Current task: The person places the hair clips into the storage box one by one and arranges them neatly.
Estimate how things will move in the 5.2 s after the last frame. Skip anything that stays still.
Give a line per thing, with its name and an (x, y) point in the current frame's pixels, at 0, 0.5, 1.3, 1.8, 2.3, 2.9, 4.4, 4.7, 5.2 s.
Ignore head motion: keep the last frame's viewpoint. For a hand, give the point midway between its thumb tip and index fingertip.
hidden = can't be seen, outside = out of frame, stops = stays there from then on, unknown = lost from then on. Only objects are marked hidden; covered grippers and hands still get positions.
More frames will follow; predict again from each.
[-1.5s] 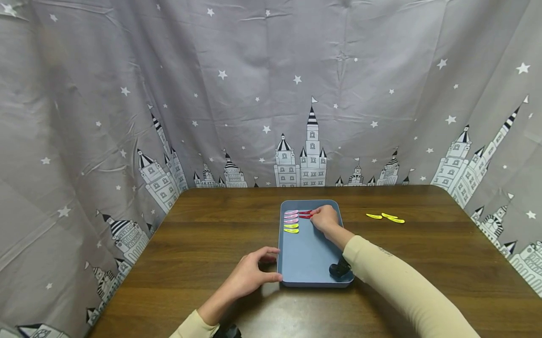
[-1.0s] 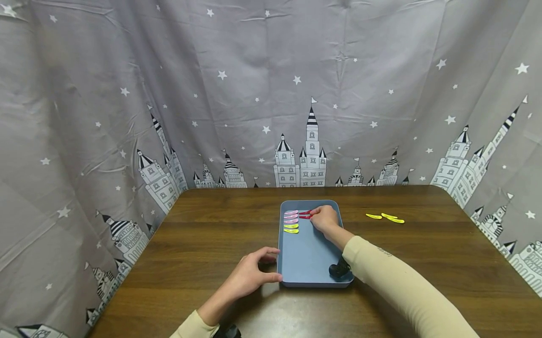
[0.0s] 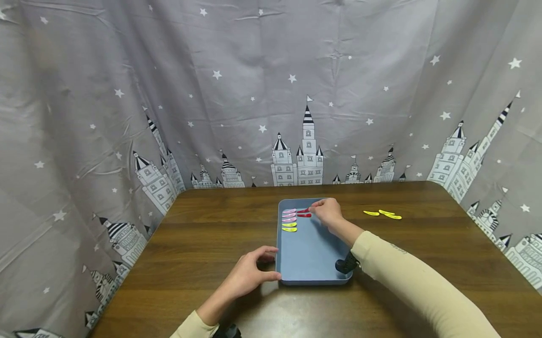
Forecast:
right hand: (300, 209) (309, 206) (338, 203) (356, 205) (372, 208) (387, 213) (387, 218) stops

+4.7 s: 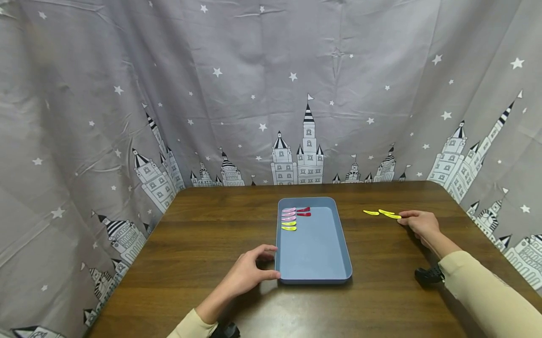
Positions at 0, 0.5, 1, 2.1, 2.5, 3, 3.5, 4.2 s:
yellow hair clip: (393, 216) (393, 216) (393, 216) (374, 204) (360, 200) (343, 199) (330, 200) (315, 204)
right hand: (387, 217) (388, 218) (387, 217) (369, 205) (356, 202) (339, 200) (325, 201) (310, 205)

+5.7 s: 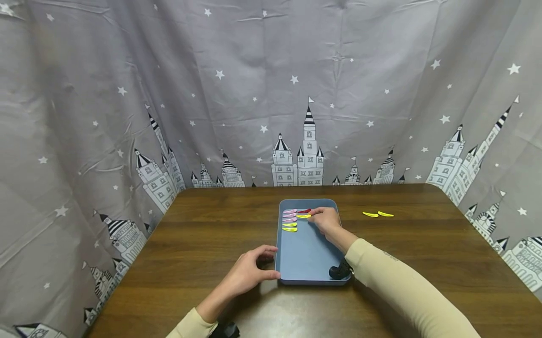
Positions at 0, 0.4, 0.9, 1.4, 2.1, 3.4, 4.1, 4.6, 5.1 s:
right hand: (299, 216) (300, 218) (300, 220) (300, 220) (301, 219) (328, 204) (351, 203) (361, 206) (365, 212)

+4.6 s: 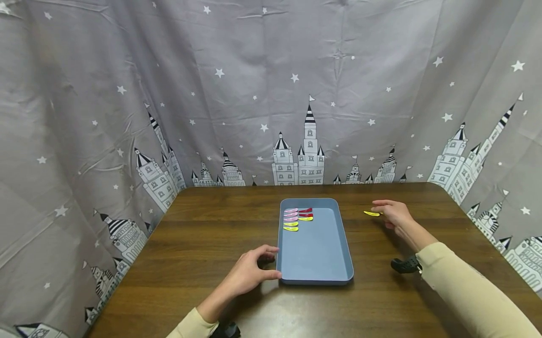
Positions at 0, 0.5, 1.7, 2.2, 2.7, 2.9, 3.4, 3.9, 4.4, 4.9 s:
yellow hair clip: (372, 213) (372, 213) (372, 214) (371, 214) (362, 212) (356, 211) (340, 208) (324, 210) (313, 214) (308, 218)
right hand: (362, 206) (366, 211) (366, 215) (364, 215) (355, 214) (350, 212) (335, 210) (319, 211) (307, 214) (303, 219)

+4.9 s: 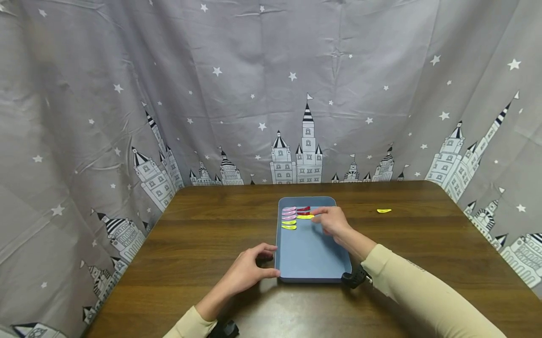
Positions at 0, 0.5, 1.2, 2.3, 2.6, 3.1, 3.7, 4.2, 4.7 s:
right hand: (301, 218) (301, 221) (300, 222) (300, 222) (300, 222) (300, 222) (301, 219) (310, 211) (329, 204)

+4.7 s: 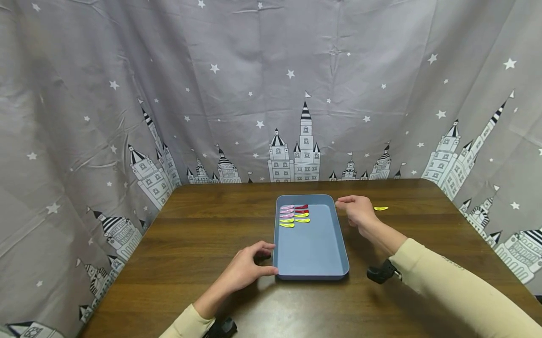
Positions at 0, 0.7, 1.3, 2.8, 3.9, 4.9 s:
yellow hair clip: (381, 208) (381, 208) (381, 208) (380, 209) (379, 209) (369, 209)
right hand: (327, 202) (350, 200) (367, 204) (368, 211) (370, 212) (363, 211)

